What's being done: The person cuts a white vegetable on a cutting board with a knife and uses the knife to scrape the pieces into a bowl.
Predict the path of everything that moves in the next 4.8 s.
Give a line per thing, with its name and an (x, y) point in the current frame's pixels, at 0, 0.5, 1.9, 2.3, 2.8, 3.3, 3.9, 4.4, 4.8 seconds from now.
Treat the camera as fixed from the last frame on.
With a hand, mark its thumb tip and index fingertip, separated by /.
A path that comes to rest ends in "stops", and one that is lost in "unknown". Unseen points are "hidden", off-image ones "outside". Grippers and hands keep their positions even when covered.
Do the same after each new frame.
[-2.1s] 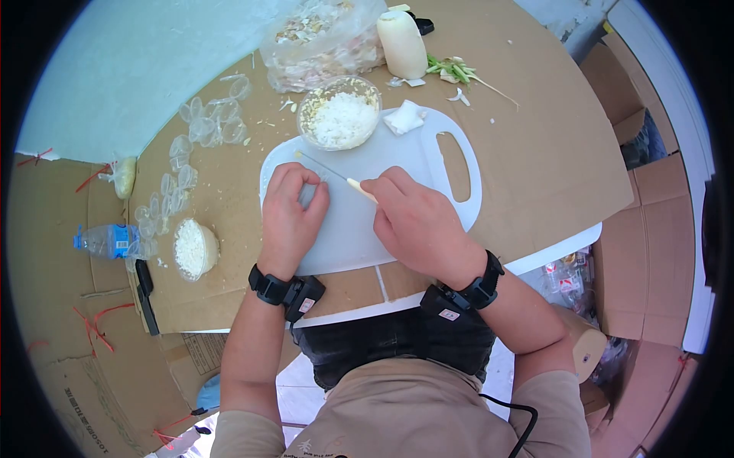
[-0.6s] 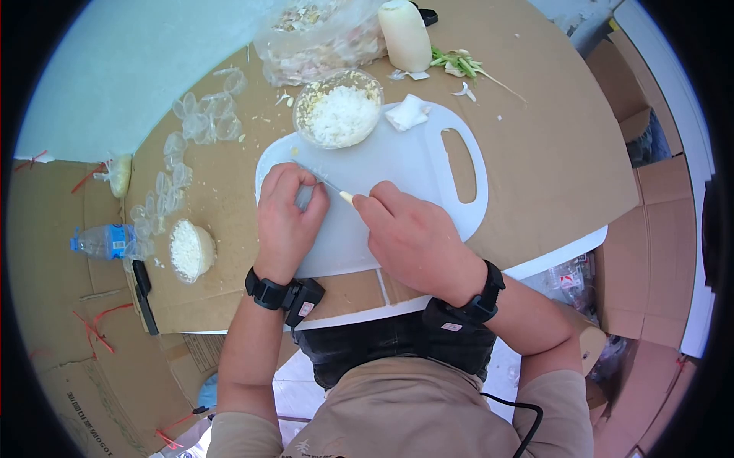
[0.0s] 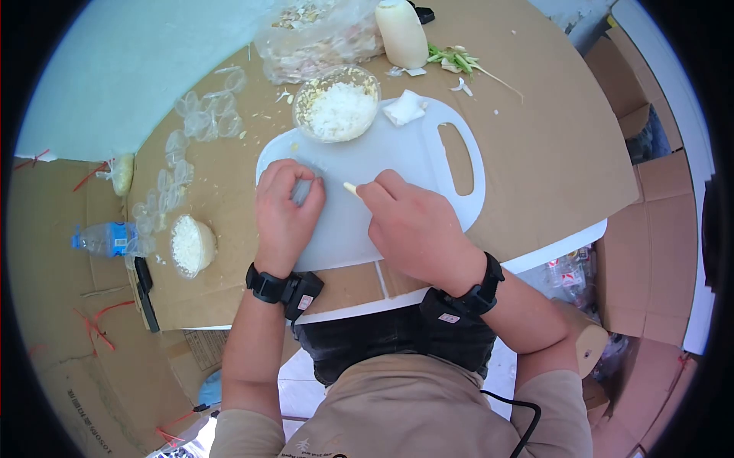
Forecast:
right hand: (381, 218)/(377, 207) (377, 225)/(376, 216) (381, 220)/(378, 210) (378, 221)/(376, 211) (372, 229)/(369, 219) (378, 226)/(372, 216) (375, 234)/(373, 224) (372, 228)/(366, 216) (378, 226)/(374, 219)

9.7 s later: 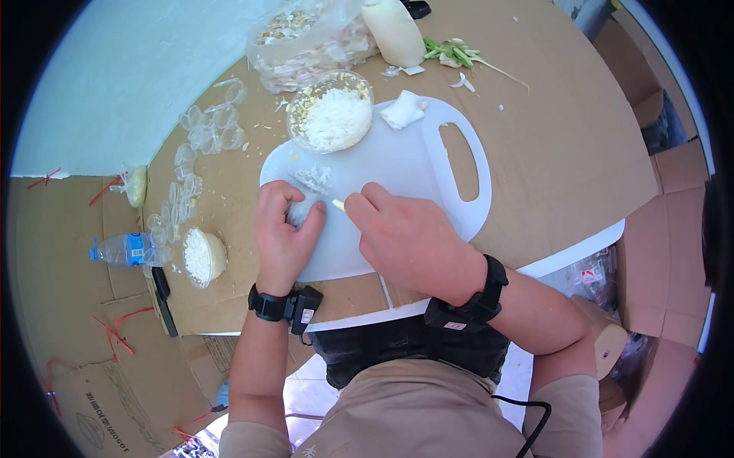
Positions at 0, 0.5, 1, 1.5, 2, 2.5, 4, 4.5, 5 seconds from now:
right hand: (373, 231)/(367, 219) (370, 231)/(367, 218) (367, 235)/(363, 222) (371, 250)/(364, 236) (366, 232)/(357, 223) (369, 230)/(362, 219) (366, 227)/(362, 214) (367, 228)/(361, 215) (366, 236)/(362, 228)

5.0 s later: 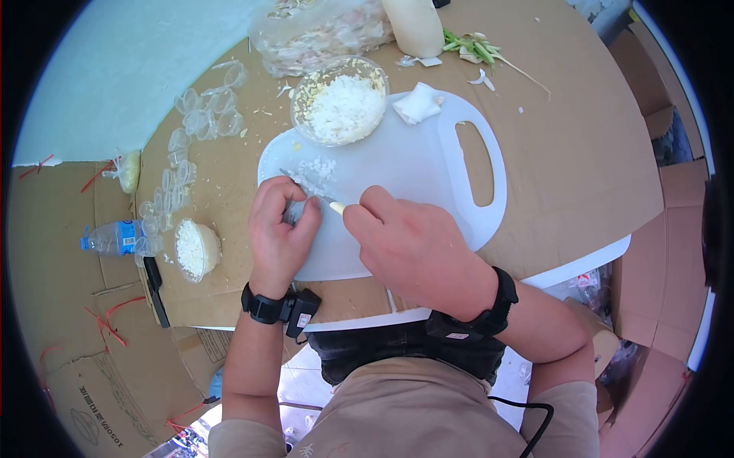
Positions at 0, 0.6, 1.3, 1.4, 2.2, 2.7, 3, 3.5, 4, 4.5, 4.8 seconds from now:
right hand: (373, 238)/(370, 230) (373, 226)/(368, 214) (368, 250)/(363, 240) (367, 245)/(361, 235) (373, 238)/(362, 229) (376, 235)/(365, 225) (375, 234)/(370, 223) (368, 244)/(365, 237) (367, 242)/(358, 235) (369, 244)/(356, 233) (374, 239)/(357, 220)

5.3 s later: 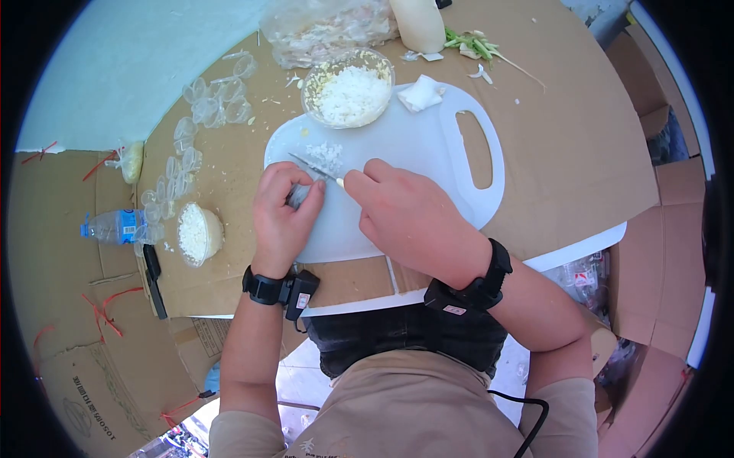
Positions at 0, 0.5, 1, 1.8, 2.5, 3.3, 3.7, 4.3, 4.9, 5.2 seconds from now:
small knife with cream handle: (339, 181) (343, 180) (332, 187) (327, 183) (336, 180) (337, 177) (336, 179) (337, 177) (329, 188) (326, 187)
right hand: (377, 213)/(365, 198) (376, 212)/(369, 196) (370, 221)/(363, 209) (363, 216)/(353, 206) (371, 213)/(362, 200) (371, 208)/(365, 195) (370, 210)/(364, 197) (371, 208)/(366, 195) (363, 223)/(359, 212) (361, 223)/(349, 206)

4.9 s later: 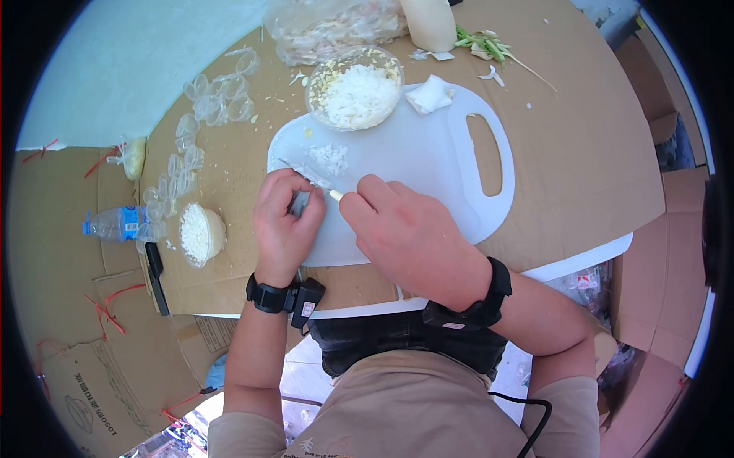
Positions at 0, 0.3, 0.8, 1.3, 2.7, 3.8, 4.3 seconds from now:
right hand: (368, 229)/(364, 218) (366, 228)/(354, 212) (372, 227)/(358, 212) (371, 219)/(365, 206) (373, 224)/(365, 214) (366, 235)/(360, 224) (356, 226)/(349, 217)

